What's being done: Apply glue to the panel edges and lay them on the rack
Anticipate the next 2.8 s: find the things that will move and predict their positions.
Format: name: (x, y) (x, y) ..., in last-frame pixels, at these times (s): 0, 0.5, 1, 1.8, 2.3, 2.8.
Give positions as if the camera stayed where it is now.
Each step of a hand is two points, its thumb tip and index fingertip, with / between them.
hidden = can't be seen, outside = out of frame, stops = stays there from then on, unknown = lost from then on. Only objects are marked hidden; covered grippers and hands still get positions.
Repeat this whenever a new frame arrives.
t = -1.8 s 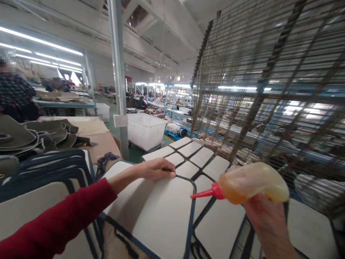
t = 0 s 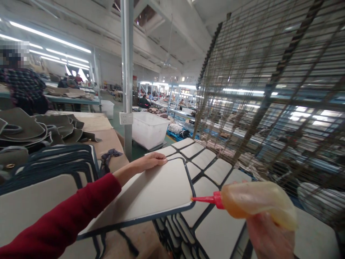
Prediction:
glue squeeze bottle with red nozzle: hidden (254, 203) (241, 191) (223, 189) (219, 194) (218, 198)
white panel with dark trim: (146, 194) (146, 200) (149, 206) (140, 218) (140, 215) (145, 210)
left hand: (172, 162)/(164, 166) (167, 162)/(161, 165) (163, 164)/(159, 168) (155, 166)/(150, 170) (155, 162)/(152, 166) (157, 158)/(157, 159)

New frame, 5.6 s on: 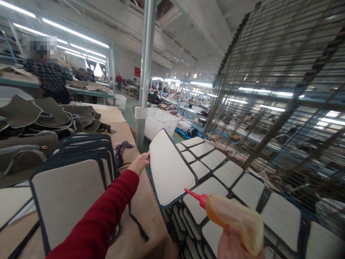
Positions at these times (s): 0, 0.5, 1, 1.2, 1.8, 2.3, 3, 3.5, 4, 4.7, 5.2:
glue squeeze bottle with red nozzle: (232, 218) (244, 202) (201, 195) (213, 194) (207, 204) (291, 202) (291, 199) (294, 207) (297, 214) (298, 219) (309, 230)
white panel with dark trim: (169, 169) (179, 170) (190, 171) (197, 170) (189, 175) (176, 182) (176, 190) (177, 185) (175, 182) (173, 176) (173, 180)
right hand: (230, 220)/(228, 206) (254, 208)/(246, 200) (211, 196)/(205, 189) (223, 195)/(215, 189) (221, 203)/(210, 194) (303, 207)/(299, 196) (303, 202)/(302, 189) (310, 213)/(301, 192) (310, 222)/(302, 196) (309, 226)/(305, 202) (314, 232)/(326, 223)

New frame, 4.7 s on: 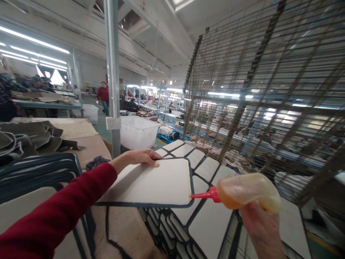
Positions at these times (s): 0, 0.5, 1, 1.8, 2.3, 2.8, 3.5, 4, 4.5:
glue squeeze bottle with red nozzle: (246, 192) (250, 198) (239, 195) (222, 190) (212, 191) (210, 194) (201, 201) (196, 207) (205, 188)
white panel with dark trim: (148, 183) (150, 187) (152, 193) (151, 194) (149, 192) (152, 190) (154, 184) (153, 182) (152, 186)
left hand: (160, 168)/(166, 169) (161, 167)/(165, 168) (163, 167)/(167, 168) (158, 166)/(161, 169) (156, 164)/(157, 168) (157, 164)/(156, 165) (161, 159)/(157, 161) (159, 159)/(155, 159) (158, 159)/(153, 161)
right hand: (250, 195)/(250, 178) (252, 198)/(260, 190) unknown

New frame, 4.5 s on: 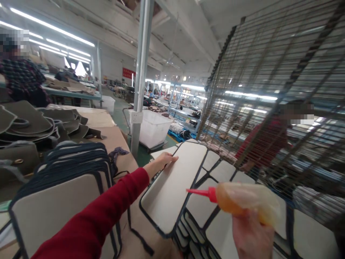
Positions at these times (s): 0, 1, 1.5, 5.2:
glue squeeze bottle with red nozzle: (247, 201) (273, 204) (279, 213) (183, 171)
white panel with dark trim: (176, 185) (188, 200) (211, 208) hidden
white panel with dark trim: (57, 214) (57, 214) hidden (82, 228)
left hand: (183, 159)/(177, 160) (198, 175)/(200, 173) (222, 186)/(221, 183) (53, 220)/(36, 215)
right hand: (242, 201)/(244, 193) (273, 208)/(288, 209) (280, 217)/(292, 215) (191, 168)/(185, 166)

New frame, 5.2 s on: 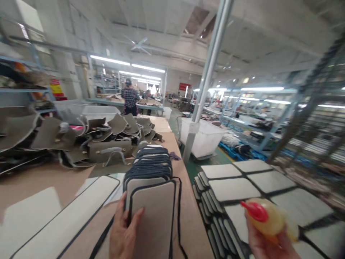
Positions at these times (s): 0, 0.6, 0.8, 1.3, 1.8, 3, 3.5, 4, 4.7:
white panel with dark trim: (153, 223) outside outside outside outside outside outside outside outside
left hand: (139, 205)/(131, 194) outside unknown

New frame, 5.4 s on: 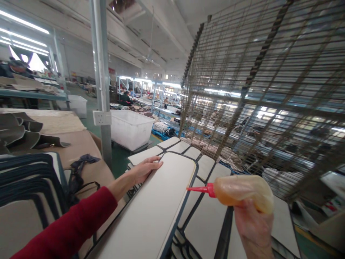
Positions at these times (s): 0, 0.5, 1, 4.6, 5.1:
glue squeeze bottle with red nozzle: (241, 191) (233, 188) (232, 191) (235, 200) (190, 202)
white panel with dark trim: (152, 210) (147, 214) (146, 215) (160, 163) (175, 178)
left hand: (166, 164)/(162, 161) (164, 159)/(159, 158) (163, 155)/(159, 155) (139, 151)/(141, 150) (150, 180)/(154, 174)
right hand: (245, 193)/(250, 184) (235, 189)/(239, 182) (235, 193)/(238, 178) (238, 202)/(235, 196) (197, 205)/(192, 198)

